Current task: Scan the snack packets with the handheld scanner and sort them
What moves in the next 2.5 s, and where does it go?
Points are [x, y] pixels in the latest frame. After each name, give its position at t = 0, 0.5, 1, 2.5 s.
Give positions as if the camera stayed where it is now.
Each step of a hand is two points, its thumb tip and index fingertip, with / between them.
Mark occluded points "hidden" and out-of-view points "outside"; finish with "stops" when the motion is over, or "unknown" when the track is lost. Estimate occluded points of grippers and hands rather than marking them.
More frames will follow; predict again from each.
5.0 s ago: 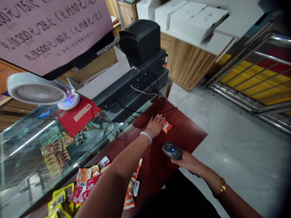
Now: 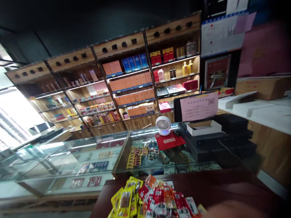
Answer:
handheld barcode scanner: hidden hidden outside [189, 210]

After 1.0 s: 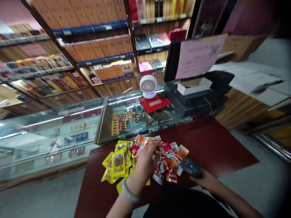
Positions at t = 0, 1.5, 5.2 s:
handheld barcode scanner: [191, 168] [177, 156] hidden
orange snack packet: hidden [166, 143] [194, 138]
left hand: [153, 156]/[154, 153] [160, 145]/[160, 146] [185, 155]/[180, 150]
right hand: [189, 183]/[188, 175] [176, 163]/[173, 157] unknown

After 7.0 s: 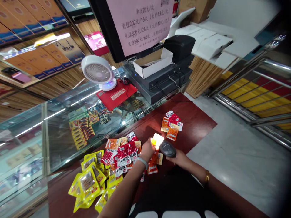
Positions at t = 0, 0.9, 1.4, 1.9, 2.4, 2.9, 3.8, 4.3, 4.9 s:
orange snack packet: [157, 141] [173, 130] [173, 130] hidden hidden hidden hidden hidden hidden
orange snack packet: hidden [157, 146] [161, 136] [172, 129] [172, 129] [172, 129] hidden hidden hidden
red and white snack packet: hidden hidden hidden [159, 155] [156, 141] [154, 137] [171, 127] [171, 127] hidden
orange snack packet: hidden [154, 164] [154, 164] [154, 164] [154, 164] [154, 164] [159, 154] [155, 140] [170, 125]
left hand: [157, 146]/[155, 141] [155, 151]/[150, 147] [159, 140]/[158, 137] [156, 151]/[157, 149] [155, 140]/[155, 139] [153, 132]/[153, 132] [154, 155]/[153, 151] [152, 142]/[151, 143] [158, 140]/[156, 135]
right hand: [165, 158]/[165, 150] [168, 160]/[166, 152] [167, 157]/[167, 150] [168, 159]/[168, 153] [167, 157]/[166, 150] [165, 158]/[164, 151] [170, 162]/[168, 155] [168, 165]/[166, 156] [167, 161]/[167, 154]

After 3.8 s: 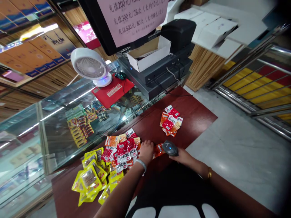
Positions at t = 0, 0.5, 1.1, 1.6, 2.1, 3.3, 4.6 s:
handheld barcode scanner: [170, 148] [167, 151] [168, 148] [167, 148] [163, 145] [161, 148] [159, 145]
orange snack packet: [158, 150] [154, 137] [169, 120] stops
orange snack packet: hidden hidden hidden [138, 144] hidden [173, 110] [173, 110]
left hand: [153, 151]/[153, 147] [150, 138]/[150, 139] [157, 137]/[155, 131] [137, 137]/[136, 137] unknown
right hand: [169, 158]/[168, 150] [167, 161]/[165, 151] [166, 156]/[166, 150] [166, 157]/[165, 149] [162, 155]/[161, 146] [161, 157]/[159, 148] [158, 154]/[157, 147]

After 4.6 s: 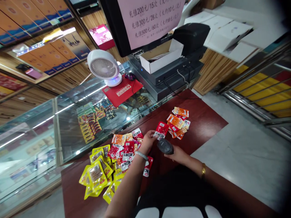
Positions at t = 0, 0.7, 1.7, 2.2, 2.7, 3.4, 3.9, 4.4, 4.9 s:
handheld barcode scanner: [165, 147] [163, 151] [163, 150] [161, 153] [158, 151] [164, 151] [160, 155] [149, 160] [159, 155]
red and white snack packet: hidden hidden hidden [126, 151] [142, 149] [164, 147] stops
red and white snack packet: hidden hidden hidden hidden hidden hidden [121, 160] [129, 159] [151, 146]
right hand: [164, 155]/[164, 149] [163, 161]/[161, 150] [163, 161]/[161, 152] [162, 163]/[159, 153] [158, 161]/[155, 150] [164, 161]/[162, 153] [161, 166]/[158, 155] [151, 173]/[146, 161] [159, 167]/[157, 156]

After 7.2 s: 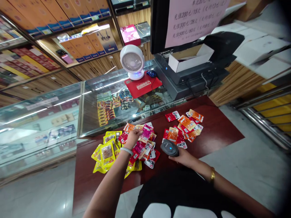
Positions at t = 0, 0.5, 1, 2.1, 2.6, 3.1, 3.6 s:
magenta snack packet: [146, 133] [165, 128] [177, 128] [177, 128] hidden hidden hidden
red and white snack packet: hidden hidden hidden [154, 139] [175, 126] stops
left hand: [142, 132]/[142, 135] [162, 128]/[163, 130] [146, 148]/[146, 141] [154, 131]/[151, 132] [159, 131]/[158, 128] [148, 133]/[146, 133] [152, 129]/[148, 130]

